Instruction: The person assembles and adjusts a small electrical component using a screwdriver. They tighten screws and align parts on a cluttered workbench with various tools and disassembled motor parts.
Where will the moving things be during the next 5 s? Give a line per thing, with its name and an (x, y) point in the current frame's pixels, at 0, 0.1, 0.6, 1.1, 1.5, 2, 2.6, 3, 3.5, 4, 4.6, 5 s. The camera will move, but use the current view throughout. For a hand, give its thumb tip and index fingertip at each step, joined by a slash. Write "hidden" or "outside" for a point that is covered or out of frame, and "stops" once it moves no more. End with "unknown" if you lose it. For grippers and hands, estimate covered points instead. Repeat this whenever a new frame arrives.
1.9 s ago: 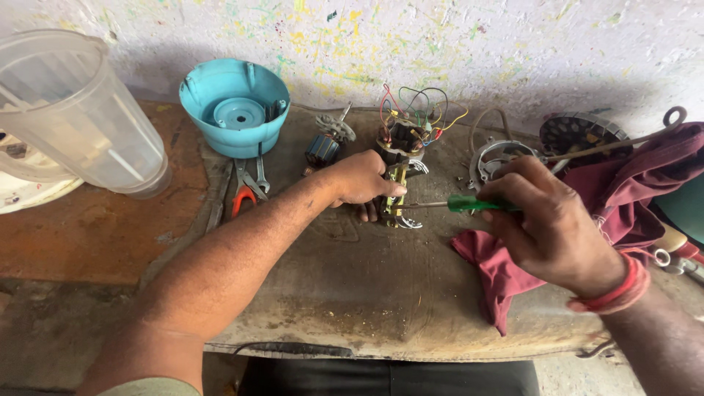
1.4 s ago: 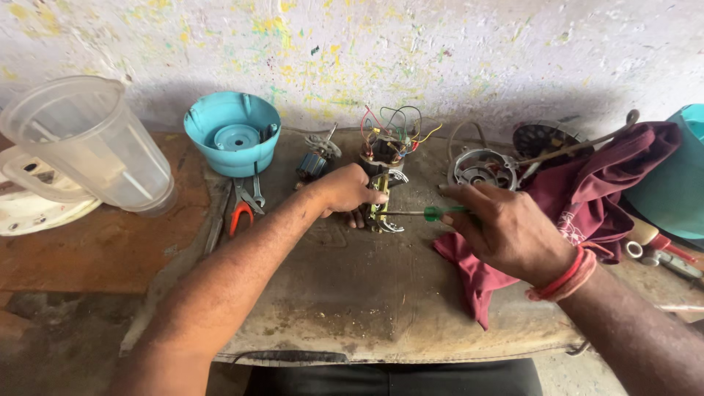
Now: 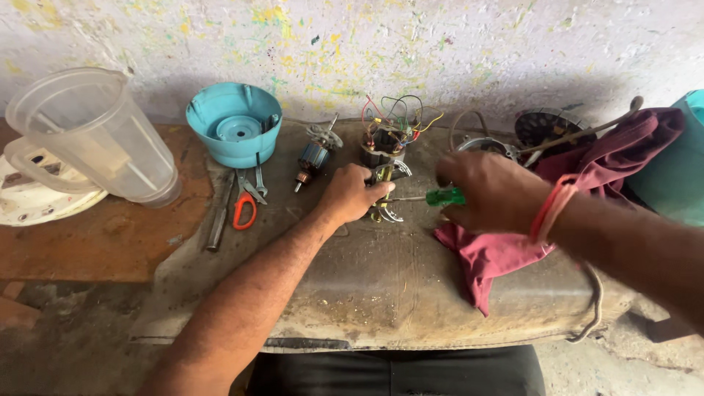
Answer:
green-handled screwdriver: (433, 198) (427, 197) (429, 201) (422, 196) (422, 197) (429, 199) (422, 198) (422, 199) (425, 199) (552, 169) (426, 230) (426, 230)
metal motor bracket with brass brush holders: (384, 191) (384, 192) (386, 194) (387, 192) (388, 191) (386, 192) (384, 192) (384, 193) (386, 192) (386, 176) (384, 197) (382, 197)
left hand: (391, 188)/(376, 192) (392, 188)/(376, 190) (395, 188)/(373, 193) (396, 187)/(374, 192) (396, 184)/(373, 192) (395, 188)/(377, 190) (393, 185)/(370, 193) (393, 185)/(370, 192) (393, 184)/(371, 192) (385, 170)/(376, 175) (390, 188)/(377, 184) (389, 189)/(379, 184)
right hand: (439, 209)/(448, 189) (442, 208)/(449, 191) (434, 201)/(462, 206) (439, 209)/(455, 189) (441, 207)/(456, 191) (432, 212)/(450, 187) (434, 212)/(457, 192) (437, 206)/(458, 193) (428, 215)/(454, 195) (552, 185)/(550, 170) (469, 204)/(474, 185) (504, 197)/(503, 192)

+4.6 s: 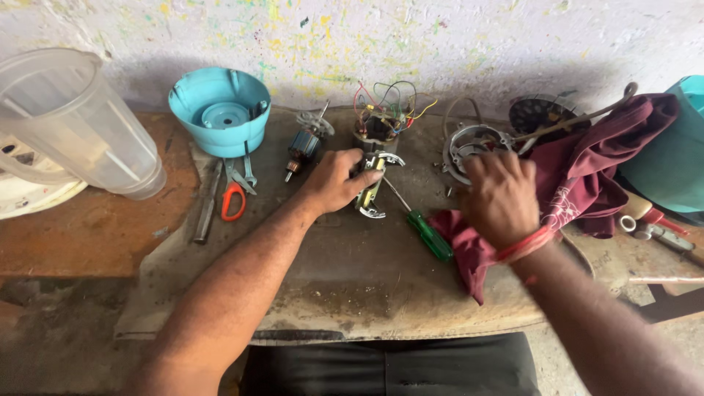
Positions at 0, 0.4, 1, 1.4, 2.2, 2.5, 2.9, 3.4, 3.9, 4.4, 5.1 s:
right hand: (459, 191)/(464, 171) (493, 183)/(492, 178) (435, 160)/(437, 164) (435, 170)/(436, 162) (414, 165)/(409, 156) (399, 175)/(397, 163) (394, 174)/(390, 166) (388, 174)/(387, 164) stops

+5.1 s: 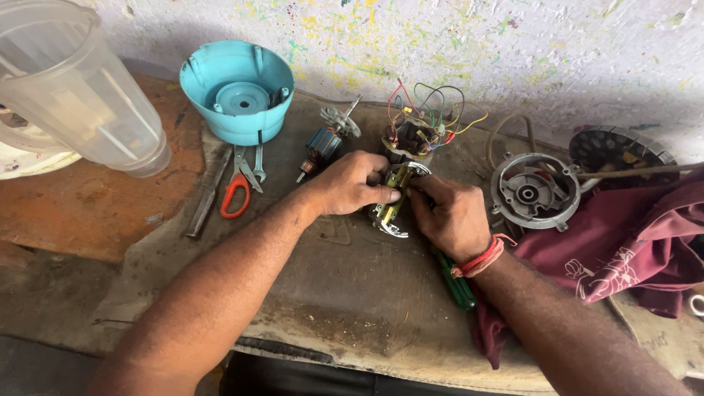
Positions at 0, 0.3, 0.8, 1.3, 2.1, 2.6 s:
green-handled screwdriver: (445, 264) (445, 264) (445, 264) (445, 264) (444, 259) (515, 234)
right hand: (411, 194)/(413, 185) (409, 194)/(409, 183) (411, 197)/(413, 188) (409, 196)/(415, 192) (438, 292)/(449, 253) (540, 240)/(571, 218)

